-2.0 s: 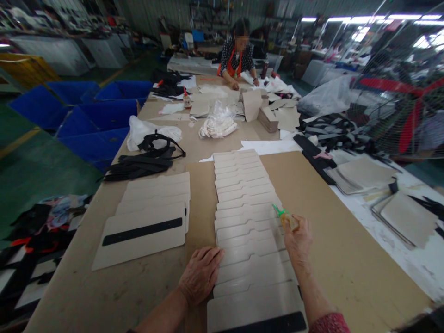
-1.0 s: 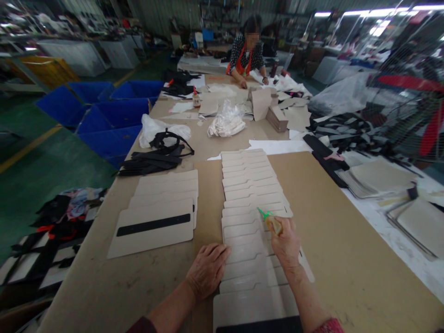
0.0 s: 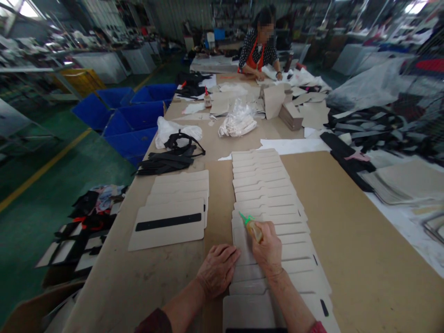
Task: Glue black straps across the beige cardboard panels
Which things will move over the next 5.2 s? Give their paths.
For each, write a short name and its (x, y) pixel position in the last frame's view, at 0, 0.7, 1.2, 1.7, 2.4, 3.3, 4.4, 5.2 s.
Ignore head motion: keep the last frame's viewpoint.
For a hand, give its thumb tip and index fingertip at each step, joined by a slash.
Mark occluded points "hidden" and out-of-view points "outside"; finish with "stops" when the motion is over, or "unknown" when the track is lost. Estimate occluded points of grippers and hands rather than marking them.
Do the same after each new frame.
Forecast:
glue bottle with green nozzle: (253, 229) (304, 220) (307, 215) (303, 212) (280, 214) (253, 217) (303, 201) (291, 200)
left hand: (233, 267)/(243, 252) (230, 216)/(238, 207) (229, 217)/(238, 208) (233, 215)/(238, 209) stops
right hand: (253, 229)/(253, 226) (302, 219)/(310, 218) (306, 211)/(313, 211) (301, 210)/(306, 210) (279, 214)/(282, 212) (255, 219)/(254, 215) (301, 198)/(307, 198) (289, 199)/(293, 198)

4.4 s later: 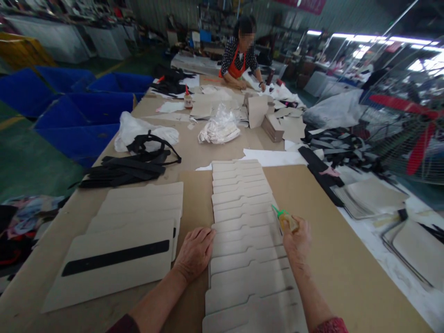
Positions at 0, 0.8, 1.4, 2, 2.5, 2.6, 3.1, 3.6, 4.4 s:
glue bottle with green nozzle: (287, 222) (275, 221) (258, 226) (236, 231) (237, 232) (254, 224) (282, 208) (275, 209) (258, 212)
right hand: (286, 219)/(291, 218) (274, 220)/(278, 219) (258, 225)/(260, 223) (237, 231)/(237, 227) (238, 231)/(241, 227) (255, 224)/(260, 220) (281, 206)/(285, 206) (274, 207)/(277, 207) (259, 211)/(262, 209)

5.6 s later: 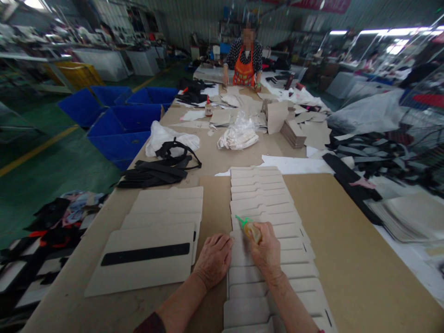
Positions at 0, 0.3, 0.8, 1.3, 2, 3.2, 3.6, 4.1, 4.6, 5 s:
glue bottle with green nozzle: (250, 231) (252, 232) (305, 209) (294, 207) (279, 210) (252, 215) (280, 210) (299, 200) (292, 199) (284, 200)
left hand: (229, 251)/(236, 241) (228, 251)/(236, 241) (227, 250)/(235, 239) (226, 250)/(235, 240) (227, 251)/(236, 240) (226, 217)/(232, 210) (227, 217)/(233, 207) stops
right hand: (252, 230)/(252, 227) (254, 230)/(257, 227) (303, 207)/(308, 207) (293, 207)/(297, 205) (279, 209)/(281, 208) (252, 214)/(252, 212) (281, 208)/(286, 206) (299, 199)/(303, 198) (291, 198)/(295, 198) (283, 198)/(286, 197)

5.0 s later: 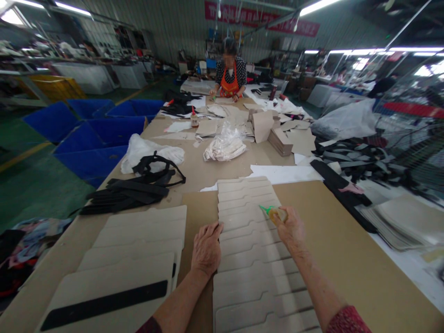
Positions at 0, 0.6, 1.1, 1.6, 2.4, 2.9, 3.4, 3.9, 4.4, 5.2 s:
glue bottle with green nozzle: (276, 216) (263, 214) (249, 221) (249, 219) (286, 204) (283, 204) (269, 206) (255, 207) (238, 212) (281, 194)
left hand: (215, 240)/(224, 225) (216, 240)/(225, 225) (217, 240)/(225, 225) (214, 240)/(221, 224) (213, 224)/(220, 209) stops
right hand: (275, 213)/(278, 212) (263, 213)/(266, 210) (249, 220)/(251, 216) (248, 217)/(252, 213) (285, 202)/(288, 200) (282, 203)/(286, 202) (268, 206)/(271, 204) (255, 207)/(258, 204) (238, 212)/(239, 209) (281, 193)/(285, 192)

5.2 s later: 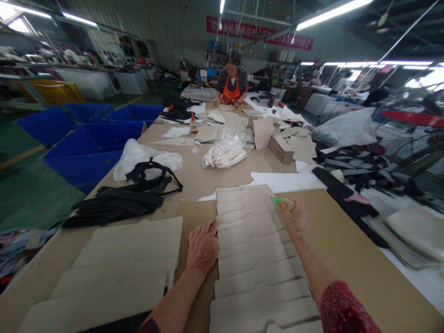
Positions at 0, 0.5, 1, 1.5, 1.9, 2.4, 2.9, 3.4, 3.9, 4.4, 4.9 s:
glue bottle with green nozzle: (285, 204) (278, 206) (261, 209) (240, 213) (242, 213) (283, 197) (275, 199) (263, 199) (246, 201) (232, 202) (278, 193)
right hand: (285, 204)/(289, 202) (277, 204)/(280, 203) (261, 208)/(264, 206) (240, 213)/(242, 210) (243, 211)/(246, 208) (282, 197)/(286, 196) (275, 197)/(278, 196) (262, 198)/(265, 196) (246, 200)/(248, 198) (232, 201)/(234, 199) (277, 192)/(281, 191)

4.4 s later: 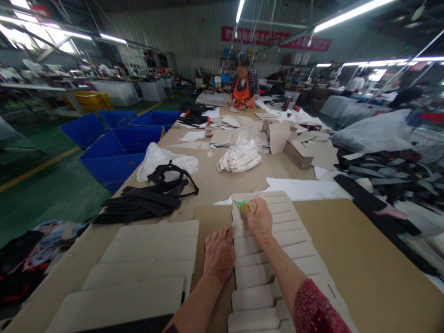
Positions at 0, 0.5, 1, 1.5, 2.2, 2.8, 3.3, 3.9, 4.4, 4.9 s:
glue bottle with green nozzle: (248, 208) (298, 201) (292, 200) (285, 199) (276, 196) (272, 190) (266, 192) (254, 193) (248, 194) (271, 198)
right hand: (248, 207)/(250, 205) (296, 200)/(300, 199) (291, 198)/(296, 197) (285, 197)/(289, 196) (276, 195)/(279, 194) (271, 188)/(273, 185) (266, 190)/(267, 187) (254, 192)/(256, 189) (248, 194)/(250, 191) (277, 196)/(277, 196)

